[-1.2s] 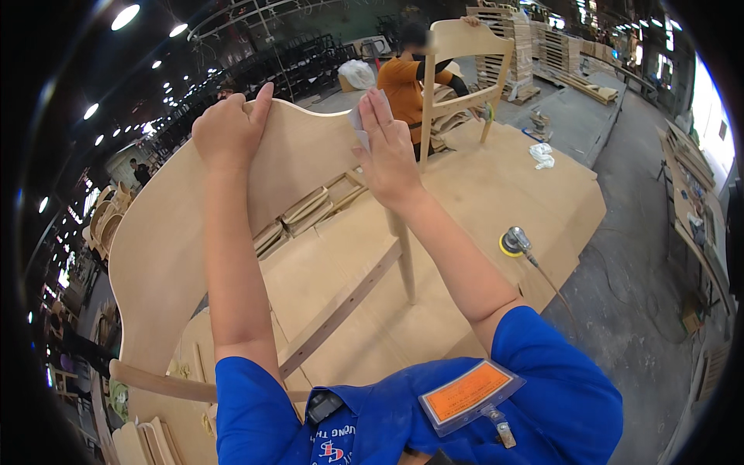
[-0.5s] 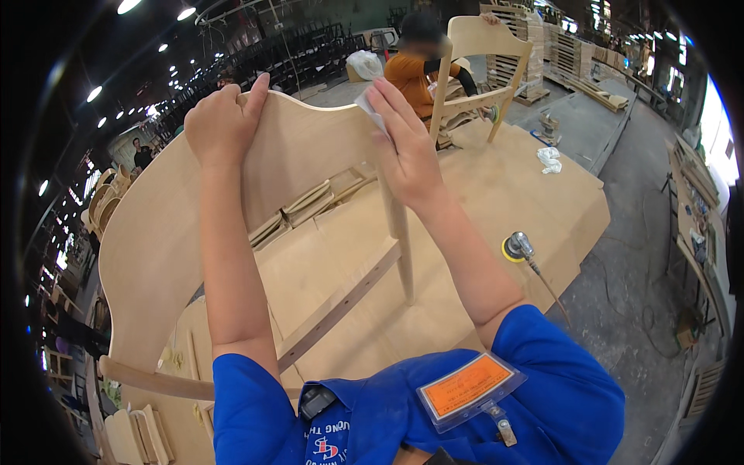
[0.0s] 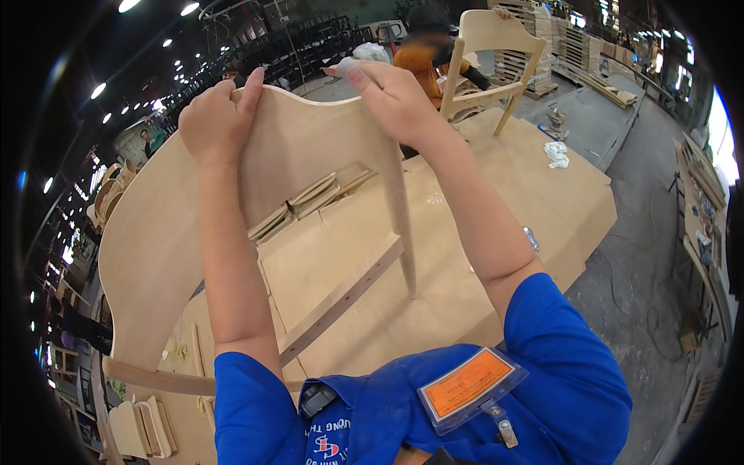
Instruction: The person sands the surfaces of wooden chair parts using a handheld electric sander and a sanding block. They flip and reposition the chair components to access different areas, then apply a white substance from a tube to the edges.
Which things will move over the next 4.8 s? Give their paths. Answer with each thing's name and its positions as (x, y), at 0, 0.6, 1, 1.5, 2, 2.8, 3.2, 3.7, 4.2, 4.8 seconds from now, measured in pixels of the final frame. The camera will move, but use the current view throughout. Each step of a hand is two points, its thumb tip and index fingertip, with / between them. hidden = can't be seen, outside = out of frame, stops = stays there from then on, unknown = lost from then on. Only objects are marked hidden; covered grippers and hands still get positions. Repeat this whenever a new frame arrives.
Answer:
wooden chair back frame: (253, 188) (253, 186) (253, 187) (255, 189) (249, 191) (214, 213) (218, 222) (206, 225) (204, 222) (202, 217)
small grey sandpaper piece: (348, 70) (356, 73) (352, 78) (379, 156) (330, 54) (369, 87) (377, 60) (418, 119) (437, 128) (432, 90)
left hand: (259, 72)/(229, 109) (256, 74)/(227, 110) (254, 75)/(226, 110) (254, 75)/(227, 108) (248, 77)/(223, 111) (279, 74)/(250, 109) (287, 66)/(261, 91) (294, 65)/(268, 92) stops
right hand: (355, 89)/(348, 76) (359, 125)/(366, 79) (349, 134)/(350, 86) (370, 180)/(365, 145) (324, 99)/(315, 67) (380, 97)/(367, 83) (388, 83)/(370, 61) (414, 123)/(408, 85) (427, 129)/(422, 90) (430, 120)/(425, 81)

